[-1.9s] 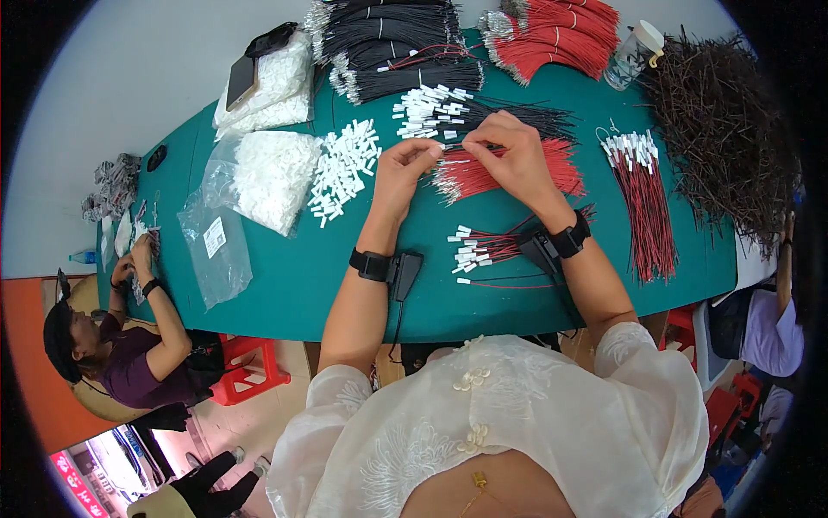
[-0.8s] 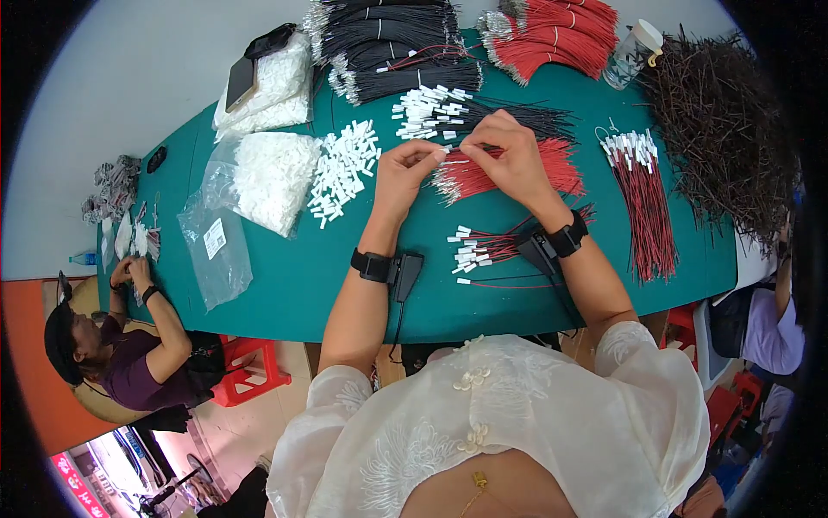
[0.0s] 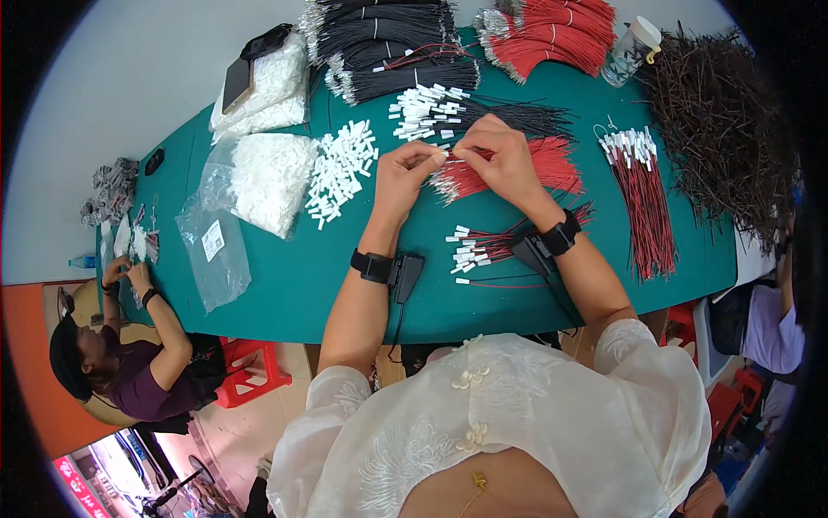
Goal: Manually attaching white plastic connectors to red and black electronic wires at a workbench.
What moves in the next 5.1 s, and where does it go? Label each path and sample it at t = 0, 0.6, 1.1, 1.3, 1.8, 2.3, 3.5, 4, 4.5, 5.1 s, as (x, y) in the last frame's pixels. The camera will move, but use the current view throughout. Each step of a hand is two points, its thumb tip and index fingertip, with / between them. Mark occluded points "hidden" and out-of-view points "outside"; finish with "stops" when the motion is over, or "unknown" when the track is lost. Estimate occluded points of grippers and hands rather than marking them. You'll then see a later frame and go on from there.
black wire with white connector: hidden hidden (416, 152) (420, 154) (436, 149) (441, 151) (447, 146) (448, 146) (448, 148) (450, 153)
left hand: (442, 158)/(443, 154) (433, 149)/(435, 147) (418, 152)/(417, 142) (415, 156)/(414, 147) (424, 151)/(423, 147) (426, 146)/(431, 141) (431, 146)/(438, 143) (432, 146)/(439, 144) (434, 147)/(441, 146) (440, 152)/(447, 151)
right hand: (462, 154)/(462, 148) (462, 155)/(463, 149) (495, 190)/(498, 183) (478, 168)/(481, 160) (465, 166)/(467, 158) (462, 173)/(465, 166) (463, 148)/(467, 145) (465, 146)/(468, 144) (463, 149)/(467, 145) (461, 153)/(462, 148)

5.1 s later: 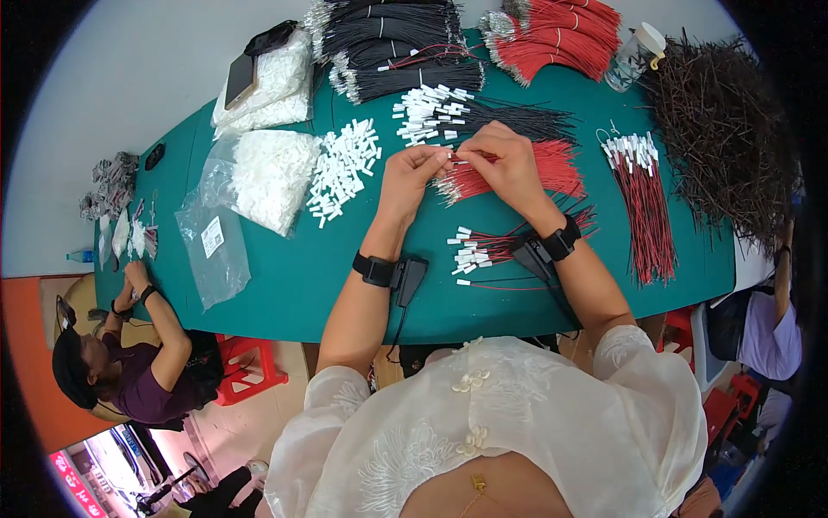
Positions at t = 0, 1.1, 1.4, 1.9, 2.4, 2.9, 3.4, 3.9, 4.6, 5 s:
black wire with white connector: (453, 154) (462, 164) (505, 214) stops
red wire: (457, 155) (471, 165) (507, 212) stops
red wire: hidden hidden hidden hidden hidden (455, 166) (453, 163) (456, 155) (459, 149) (459, 147)
left hand: (443, 153)/(449, 152) (425, 146)/(424, 139) (429, 151)/(428, 137) (434, 160)/(433, 148) (432, 158)/(428, 151) (433, 157)/(428, 152) (432, 160)/(429, 153) (427, 151)/(430, 144) (431, 146)/(433, 140) (435, 150)/(433, 139)
right hand: (464, 154)/(465, 150) (489, 172)/(486, 159) (488, 184)/(490, 174) (476, 158)/(475, 150) (467, 169)/(468, 161) (464, 175)/(468, 168) (463, 167)/(465, 161) (467, 157)/(466, 152) (467, 150)/(469, 145) (468, 149)/(471, 143)

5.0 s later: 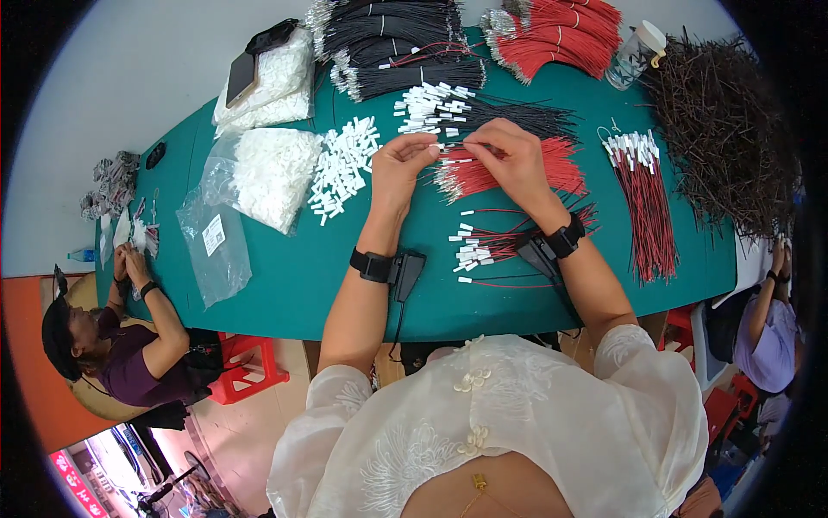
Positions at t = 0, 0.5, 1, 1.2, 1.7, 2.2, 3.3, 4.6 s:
right hand: (470, 147)/(472, 141) (471, 148)/(474, 144) (470, 151)/(473, 148) (469, 152)/(470, 146) (468, 156)/(469, 149) (466, 157)/(467, 152) (488, 153)/(490, 140) (476, 161)/(473, 151)

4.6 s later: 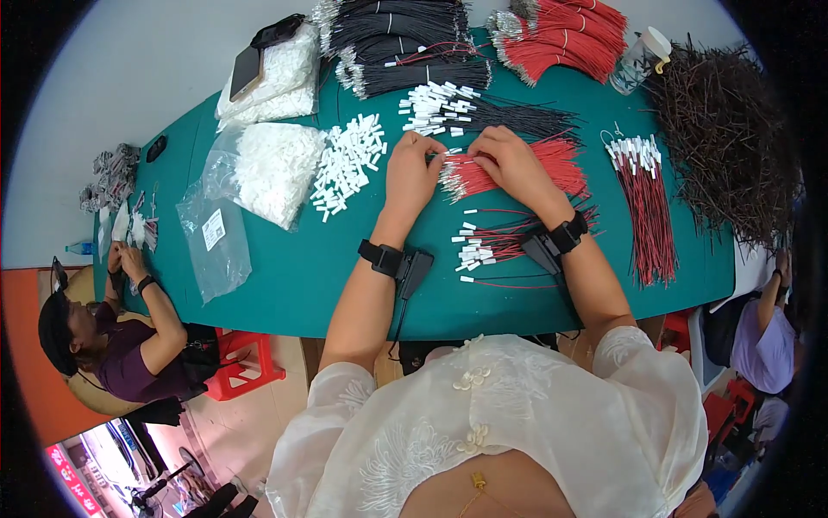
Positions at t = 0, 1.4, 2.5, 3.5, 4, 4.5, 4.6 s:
red wire: hidden (463, 172) (465, 150) (470, 148) (469, 150) stops
right hand: (479, 161)/(477, 151) (471, 177)/(474, 169) (476, 153)/(477, 147) (481, 147)/(485, 141) (477, 151)/(483, 148) stops

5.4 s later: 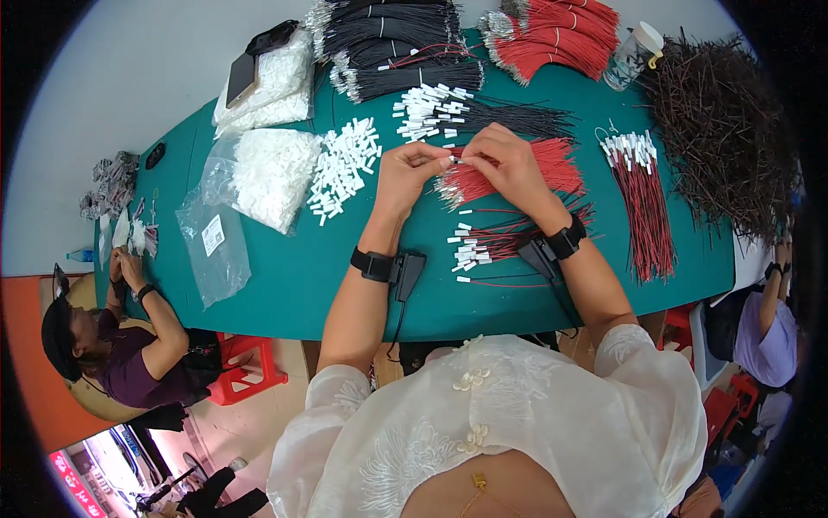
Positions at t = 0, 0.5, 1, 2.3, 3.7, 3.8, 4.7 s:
red wire: hidden hidden hidden hidden (456, 174) (456, 172) (456, 149)
left hand: (448, 160)/(447, 153) (448, 162)/(448, 153) (450, 163)/(449, 154) (432, 147)/(434, 143) (437, 154)/(434, 145) (436, 154)/(434, 145) (430, 145)/(435, 140)
right hand: (470, 157)/(472, 153) (470, 157)/(472, 155) (467, 160)/(470, 157) (492, 188)/(492, 181) (464, 180)/(466, 172) (464, 178)/(466, 171) (464, 153)/(467, 148)

